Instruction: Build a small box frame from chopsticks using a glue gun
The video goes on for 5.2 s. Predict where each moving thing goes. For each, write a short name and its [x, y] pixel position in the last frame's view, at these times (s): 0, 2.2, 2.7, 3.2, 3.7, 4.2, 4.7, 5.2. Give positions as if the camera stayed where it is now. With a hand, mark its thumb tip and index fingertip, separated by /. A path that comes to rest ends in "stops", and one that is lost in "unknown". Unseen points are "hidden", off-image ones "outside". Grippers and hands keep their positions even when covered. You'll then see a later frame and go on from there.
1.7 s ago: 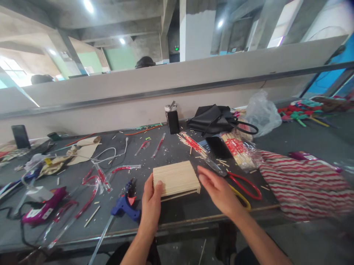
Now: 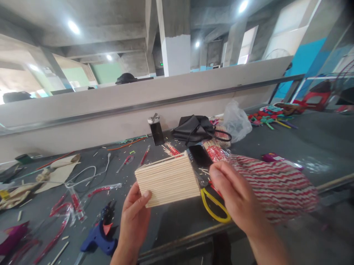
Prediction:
wooden chopstick box frame: [167, 180] [155, 190] [157, 190] [158, 187] [150, 179] [152, 181] [157, 185] [154, 180]
left hand: [148, 192]/[149, 178] [136, 197]/[137, 182] [136, 198]/[138, 185] [136, 198]/[140, 182] [134, 194]/[136, 179] [136, 194]/[138, 180] [137, 196]/[140, 180] [135, 194]/[137, 178]
right hand: [213, 171]/[213, 184] [277, 162]/[273, 153] [185, 191]/[187, 198] [201, 187]/[205, 200] outside [181, 195]/[179, 187] [189, 192]/[192, 201] [197, 184]/[198, 188]

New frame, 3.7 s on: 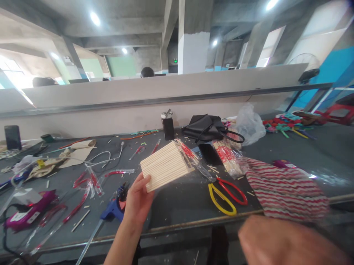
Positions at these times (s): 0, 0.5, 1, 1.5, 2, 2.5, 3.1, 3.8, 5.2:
wooden chopstick box frame: [165, 166] [167, 167] [172, 171] [168, 167] [172, 169] [170, 169] [170, 173] [171, 179] [171, 179]
left hand: [151, 176]/[152, 165] [152, 176]/[154, 166] [155, 178]/[157, 165] [151, 177]/[153, 164] [155, 178]/[157, 165] [154, 178]/[156, 172] [154, 177]/[156, 172] [153, 188]/[152, 179] [152, 188]/[157, 195]
right hand: outside [198, 180]/[195, 174] [205, 179]/[207, 186] [212, 172]/[212, 177] [202, 172]/[203, 178] [217, 165]/[222, 178] [194, 179]/[194, 180] [191, 186]/[194, 191] [189, 185]/[192, 191]

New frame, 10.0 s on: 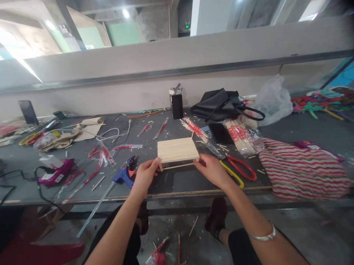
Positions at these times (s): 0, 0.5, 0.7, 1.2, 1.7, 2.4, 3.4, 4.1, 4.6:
wooden chopstick box frame: [178, 152] [178, 152] [177, 152] [177, 151] [179, 153] [188, 169] [183, 172] [177, 174] [177, 174]
left hand: [161, 158]/[165, 165] [161, 157]/[165, 165] [159, 156]/[163, 164] [157, 151]/[160, 149] [156, 152]/[162, 152] [161, 153]/[167, 161] [163, 158]/[165, 167] [157, 150]/[162, 155] [161, 167]/[161, 160]
right hand: [195, 160]/[198, 166] [195, 162]/[196, 165] [197, 164]/[195, 164] [202, 152]/[197, 149] [207, 151]/[201, 148] [206, 147]/[206, 158] [200, 157]/[203, 166] [199, 168]/[205, 180] [201, 154]/[200, 156]

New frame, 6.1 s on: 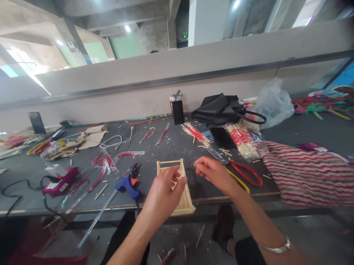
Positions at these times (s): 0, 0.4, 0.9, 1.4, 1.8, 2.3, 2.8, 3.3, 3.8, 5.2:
wooden chopstick box frame: [177, 187] [173, 180] [168, 181] [162, 183] [169, 183] [172, 181] [173, 180] [173, 179] [173, 180] [176, 179]
left hand: [185, 178]/[183, 168] [203, 192]/[190, 176] [167, 202]/[163, 184] [153, 210]/[150, 201] [156, 207]/[157, 200] [157, 199]/[159, 198] [159, 198]/[159, 193] [159, 201]/[159, 193] [146, 181]/[151, 173] [151, 172]/[154, 176]
right hand: [196, 165]/[195, 168] [193, 165]/[186, 157] [187, 171]/[187, 174] [186, 179]/[189, 186] [192, 181]/[194, 188] [194, 181]/[196, 187] [196, 181]/[197, 188] [197, 184]/[197, 187] [193, 163]/[189, 158] [188, 160]/[185, 163]

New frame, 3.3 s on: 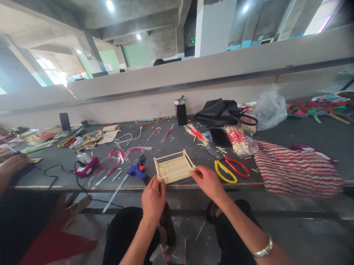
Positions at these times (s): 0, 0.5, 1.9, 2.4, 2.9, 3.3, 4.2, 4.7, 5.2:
wooden chopstick box frame: [174, 168] [174, 169] [177, 169] [177, 146] [179, 156] [178, 159] stops
left hand: [162, 183]/[163, 178] [153, 168]/[156, 163] [156, 162]/[159, 165] [160, 148]/[161, 145] [161, 163]/[162, 161] [162, 164]/[160, 162] stops
right hand: [193, 172]/[193, 175] [192, 156]/[188, 152] [187, 154]/[185, 157] [195, 144]/[192, 139] [201, 158]/[199, 156] [199, 161]/[199, 161] [194, 159]/[195, 159] stops

